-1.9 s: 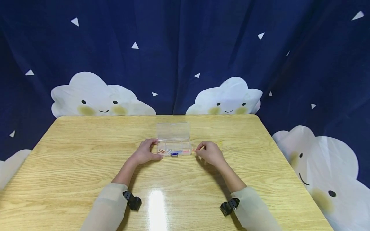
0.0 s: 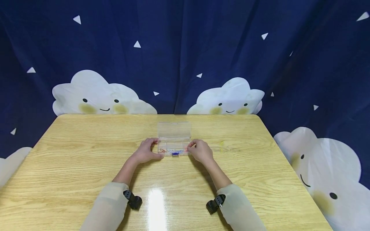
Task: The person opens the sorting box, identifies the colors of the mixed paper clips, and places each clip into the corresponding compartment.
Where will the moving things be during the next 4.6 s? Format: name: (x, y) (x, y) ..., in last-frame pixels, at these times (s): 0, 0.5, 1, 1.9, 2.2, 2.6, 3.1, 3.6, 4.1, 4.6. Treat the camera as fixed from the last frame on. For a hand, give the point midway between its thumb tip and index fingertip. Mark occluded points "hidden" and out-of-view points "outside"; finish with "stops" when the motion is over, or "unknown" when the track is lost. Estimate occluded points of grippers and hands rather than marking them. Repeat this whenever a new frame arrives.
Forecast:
yellow paper clip: (221, 149) (221, 149) hidden hidden hidden (221, 151) (221, 151) (220, 150) (217, 148) (209, 147)
right hand: (190, 148) (191, 146) (199, 145) (218, 147) (222, 148) (224, 152) (224, 153) (225, 152) (222, 149) (213, 146)

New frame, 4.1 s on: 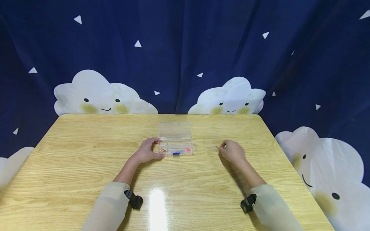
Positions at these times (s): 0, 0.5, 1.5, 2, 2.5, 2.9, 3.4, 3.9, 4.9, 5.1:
yellow paper clip: (218, 148) (210, 147) (196, 143) (191, 143) (189, 143) (188, 143) hidden hidden hidden hidden
right hand: (223, 149) (214, 146) (199, 143) (195, 143) (193, 143) (192, 143) (195, 142) (204, 141) (226, 143) (227, 144)

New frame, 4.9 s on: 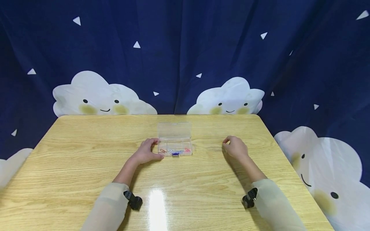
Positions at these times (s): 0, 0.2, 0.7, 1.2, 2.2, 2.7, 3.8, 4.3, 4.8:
yellow paper clip: (222, 143) (222, 143) (223, 143) (220, 144) (219, 141) (217, 141) (209, 142) (204, 142) (199, 142)
right hand: (225, 144) (227, 145) (225, 145) (222, 145) (226, 145) (222, 142) (213, 142) (207, 142) (202, 141)

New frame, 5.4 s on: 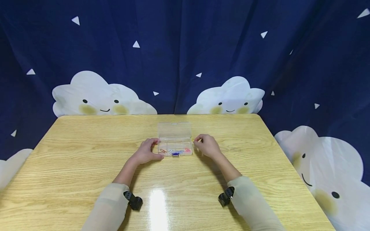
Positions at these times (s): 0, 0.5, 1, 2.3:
right hand: (196, 142) (193, 143) (192, 143) (207, 139)

